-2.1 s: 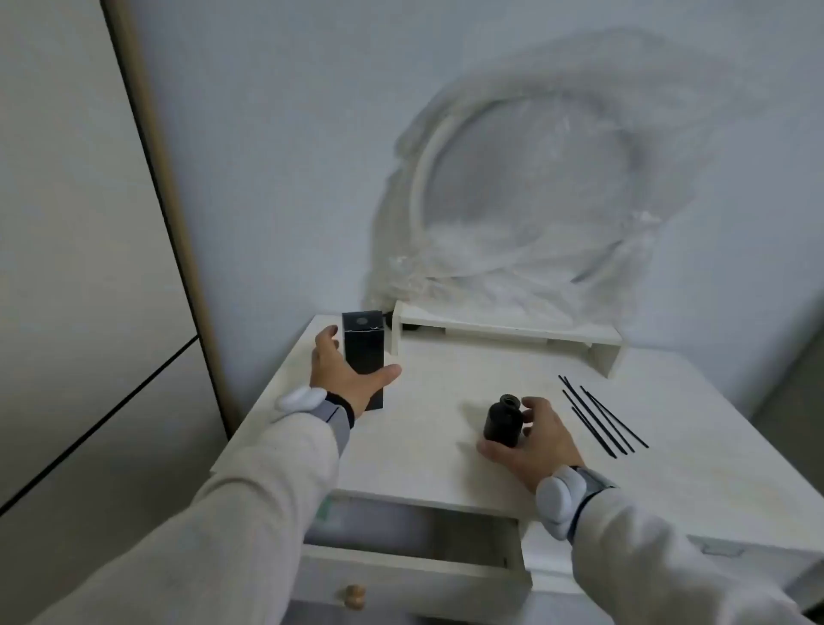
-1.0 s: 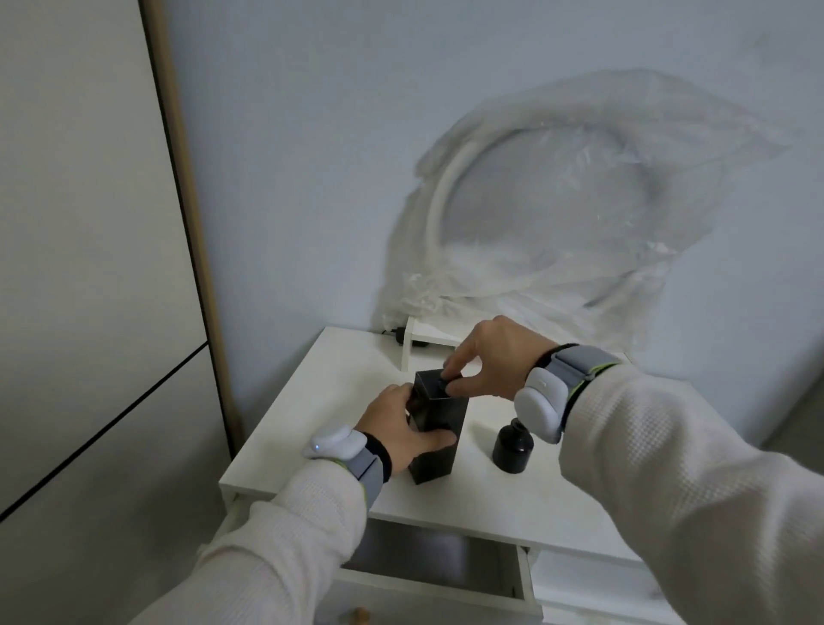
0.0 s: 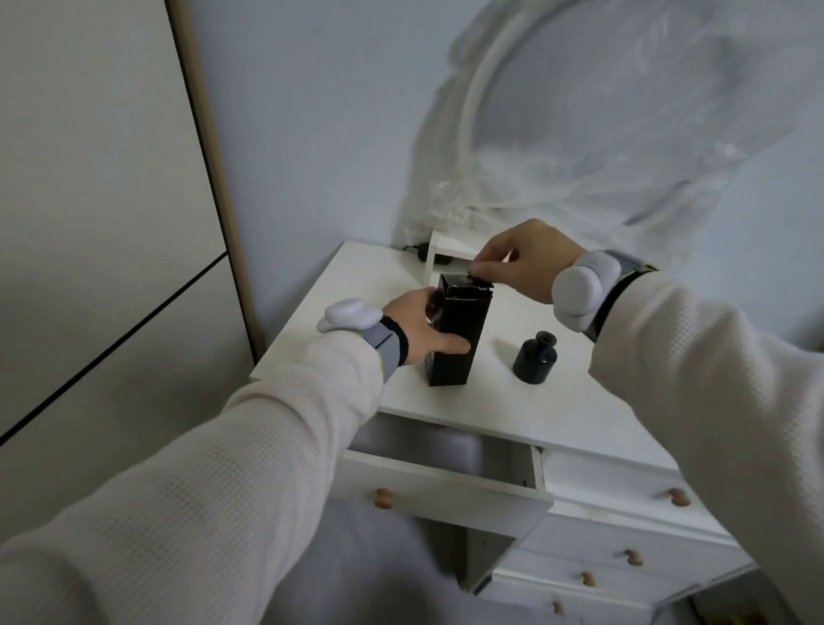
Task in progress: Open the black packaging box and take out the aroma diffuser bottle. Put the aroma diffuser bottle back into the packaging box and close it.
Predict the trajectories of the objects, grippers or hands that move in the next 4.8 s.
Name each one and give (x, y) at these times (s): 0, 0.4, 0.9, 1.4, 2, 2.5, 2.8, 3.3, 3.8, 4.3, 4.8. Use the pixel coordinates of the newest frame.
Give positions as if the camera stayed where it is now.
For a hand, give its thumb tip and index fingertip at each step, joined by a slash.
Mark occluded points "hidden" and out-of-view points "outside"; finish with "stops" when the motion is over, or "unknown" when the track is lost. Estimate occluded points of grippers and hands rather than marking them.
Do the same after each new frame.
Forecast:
black packaging box: (457, 331) (458, 330) (457, 334) (460, 338) (461, 337) (464, 338) (461, 336) (437, 307) (436, 285) stops
amber glass bottle with gold neck: hidden hidden hidden hidden hidden hidden hidden (484, 221) (556, 293) (520, 312) (519, 317)
left hand: (471, 344)/(454, 308) (470, 342)/(454, 312) (472, 343)/(453, 316) (472, 346)/(454, 312) (470, 351)/(453, 316) (461, 366)/(445, 328) (456, 362)/(439, 326) (443, 334)/(416, 309) (557, 344)/(510, 287) (542, 336)/(528, 295) (517, 335)/(540, 304)
right hand: (473, 265)/(474, 268) (476, 246)/(504, 241) (470, 290)/(473, 270) (444, 273)/(470, 291) (463, 276)/(485, 279) (471, 301)/(468, 296) (459, 299)/(463, 292) (488, 201)/(499, 195) (559, 270)/(571, 268) (565, 314)/(577, 288) (531, 362)/(547, 343)

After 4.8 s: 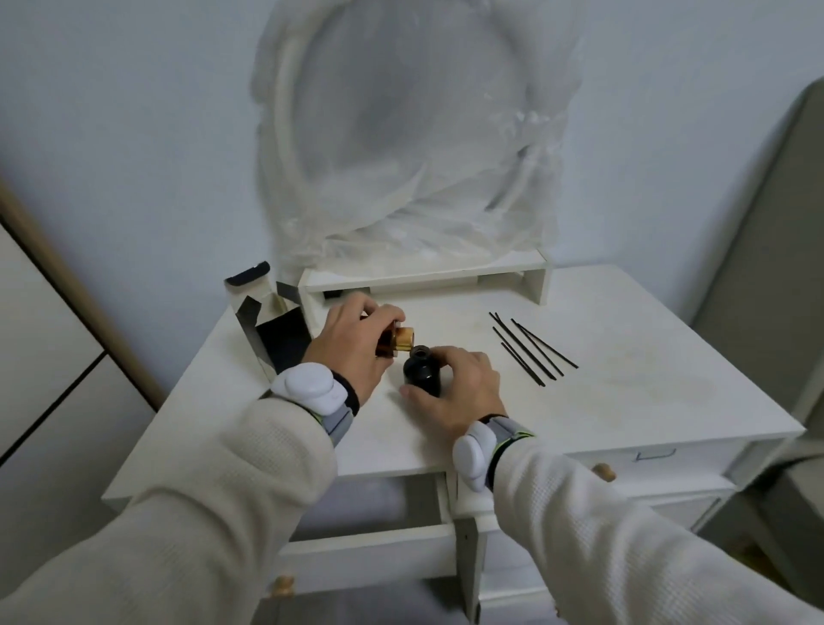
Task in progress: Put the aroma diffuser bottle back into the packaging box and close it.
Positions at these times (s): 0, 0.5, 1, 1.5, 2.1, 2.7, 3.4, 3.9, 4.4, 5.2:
amber glass bottle with gold neck: (384, 339) (399, 332) (402, 326) (406, 324) (411, 322) stops
left hand: (389, 358)/(399, 320) (390, 351)/(419, 321) (376, 343)/(417, 324) (381, 335)/(420, 323) (376, 332)/(424, 323) (376, 333)/(423, 323) (375, 333)/(425, 324) (377, 331)/(424, 325) (389, 330)/(424, 329) (389, 331)/(421, 327)

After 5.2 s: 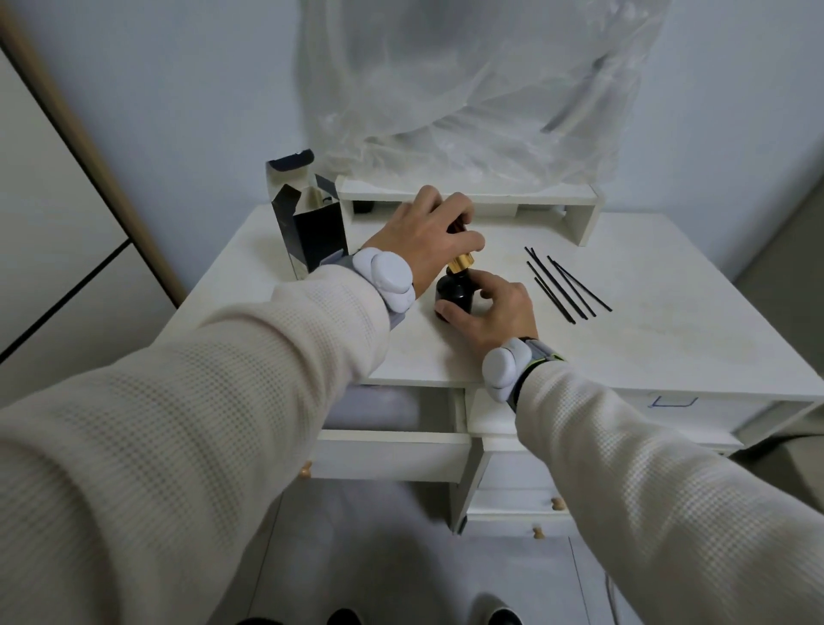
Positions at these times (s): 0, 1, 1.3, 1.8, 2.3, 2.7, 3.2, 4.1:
black packaging box: (312, 229) (312, 229) (312, 229) (311, 253) (305, 269) (310, 269) (316, 264) (316, 261)
amber glass bottle with gold neck: (456, 238) (436, 217) (349, 94) (308, 127) (308, 172) (328, 141) (315, 137) (295, 178)
left hand: (432, 240)/(461, 245) (457, 235)/(435, 197) (369, 72)/(344, 54) (319, 107)/(303, 111) (323, 145)/(307, 147) (332, 109)/(319, 120) (319, 101)/(306, 121) (315, 191)/(296, 151)
right hand: (441, 301)/(457, 275) (434, 295)/(472, 257) (418, 197)/(436, 182) (307, 244)/(310, 164) (290, 248)/(306, 201) (287, 246)/(309, 200) (299, 239)/(328, 204) (307, 249)/(350, 200)

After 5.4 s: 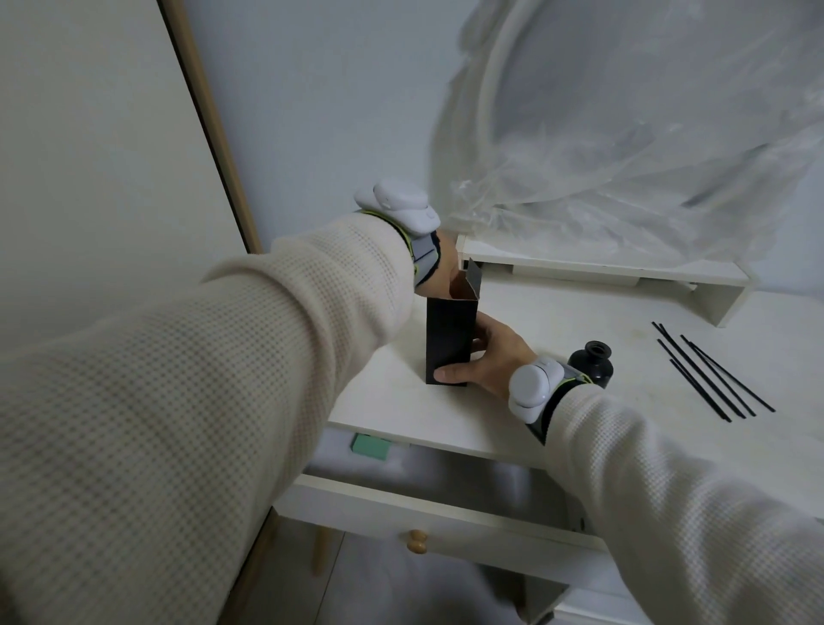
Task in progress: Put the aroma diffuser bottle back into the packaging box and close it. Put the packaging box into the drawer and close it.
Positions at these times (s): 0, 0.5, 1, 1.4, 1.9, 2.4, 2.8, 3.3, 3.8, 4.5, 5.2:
black packaging box: (451, 335) (458, 326) (457, 328) (457, 330) (452, 327) (450, 331) (452, 330) (454, 327) (458, 331) (361, 365) (294, 509)
white drawer with wooden knob: (422, 524) (422, 524) (422, 524) (422, 524) (422, 524) (422, 524) (422, 524) (422, 524) (413, 521) (408, 610) outside
right hand: (438, 374)/(448, 327) (437, 367)/(454, 325) (472, 302)/(457, 267) (482, 245)/(469, 270) (468, 270)/(460, 247) (460, 256)/(448, 257) (464, 268)/(453, 254) (452, 368)/(462, 329) (404, 524)/(424, 507) (388, 609)/(410, 584) outside/(400, 603)

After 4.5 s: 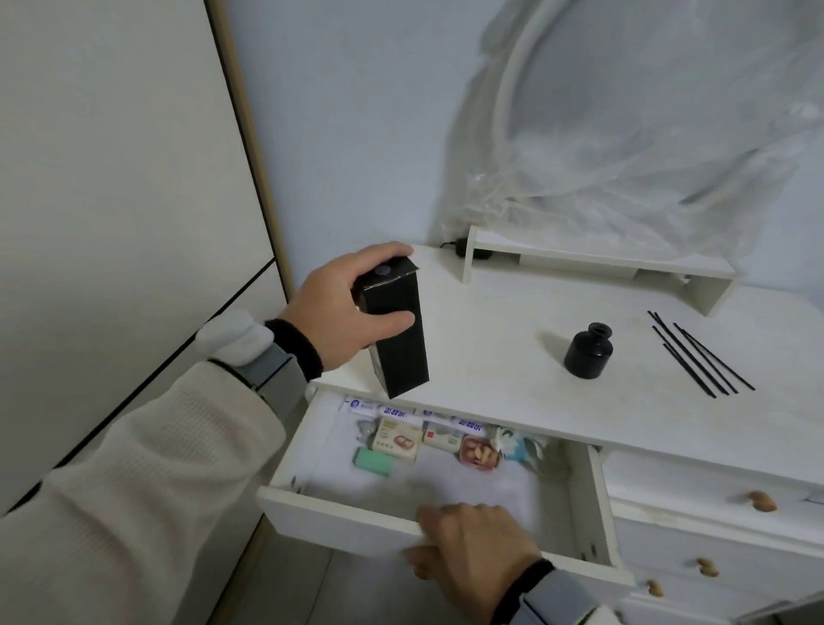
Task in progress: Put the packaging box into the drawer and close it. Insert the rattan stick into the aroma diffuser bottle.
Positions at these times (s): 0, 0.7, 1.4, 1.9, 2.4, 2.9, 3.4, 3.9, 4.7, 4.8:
black packaging box: (393, 327) (327, 455) (328, 436) (344, 397) (334, 397) stops
white drawer with wooden knob: (425, 544) (418, 568) (416, 525) (428, 470) (453, 475) (391, 453) stops
black rattan stick: (688, 370) (688, 370) (688, 370) (688, 370) (688, 370) (688, 370) (688, 370) (688, 370) (670, 313) (655, 271)
left hand: (409, 317)/(410, 251) (346, 444)/(327, 397) (344, 439)/(321, 391) (353, 409)/(325, 360) (477, 387)/(454, 358) (591, 388)/(568, 356) (599, 353)/(566, 333) (611, 343)/(577, 336) (604, 342)/(574, 330) (603, 341)/(575, 329)
right hand: (408, 542)/(426, 525) (399, 564)/(417, 539) (401, 523)/(420, 515) (424, 480)/(447, 444) (489, 460)/(525, 440) (623, 409)/(648, 416) (590, 372)/(603, 347) (697, 358)/(695, 355) (670, 320)/(683, 324) (659, 281)/(657, 289)

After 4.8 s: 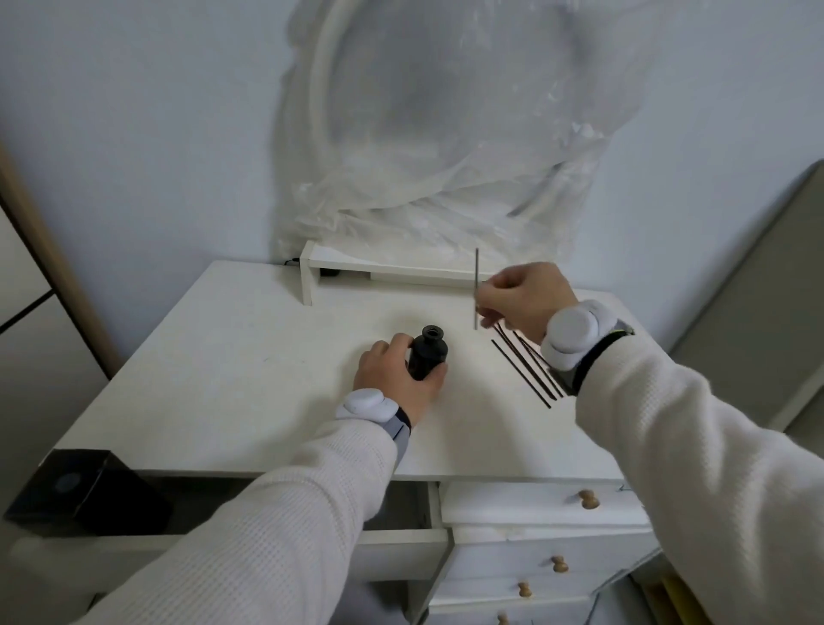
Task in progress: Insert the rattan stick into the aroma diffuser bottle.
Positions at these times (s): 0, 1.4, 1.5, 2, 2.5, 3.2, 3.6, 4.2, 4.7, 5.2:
black rattan stick: (476, 289) (435, 324) stops
black rattan stick: (521, 374) (520, 369) (523, 373) (452, 277) (448, 314) stops
black rattan stick: (525, 362) (525, 362) (525, 362) (525, 362) (525, 362) (518, 361) (511, 311) (481, 260) (453, 282) (449, 292)
right hand: (480, 299)/(479, 306) (534, 361)/(540, 360) (520, 363)/(535, 362) (452, 294)/(452, 294) (478, 335)/(501, 337) (534, 363)/(543, 361) (513, 337)/(528, 347) (460, 302)/(465, 302) (435, 328)/(441, 328) (527, 368)/(540, 363)

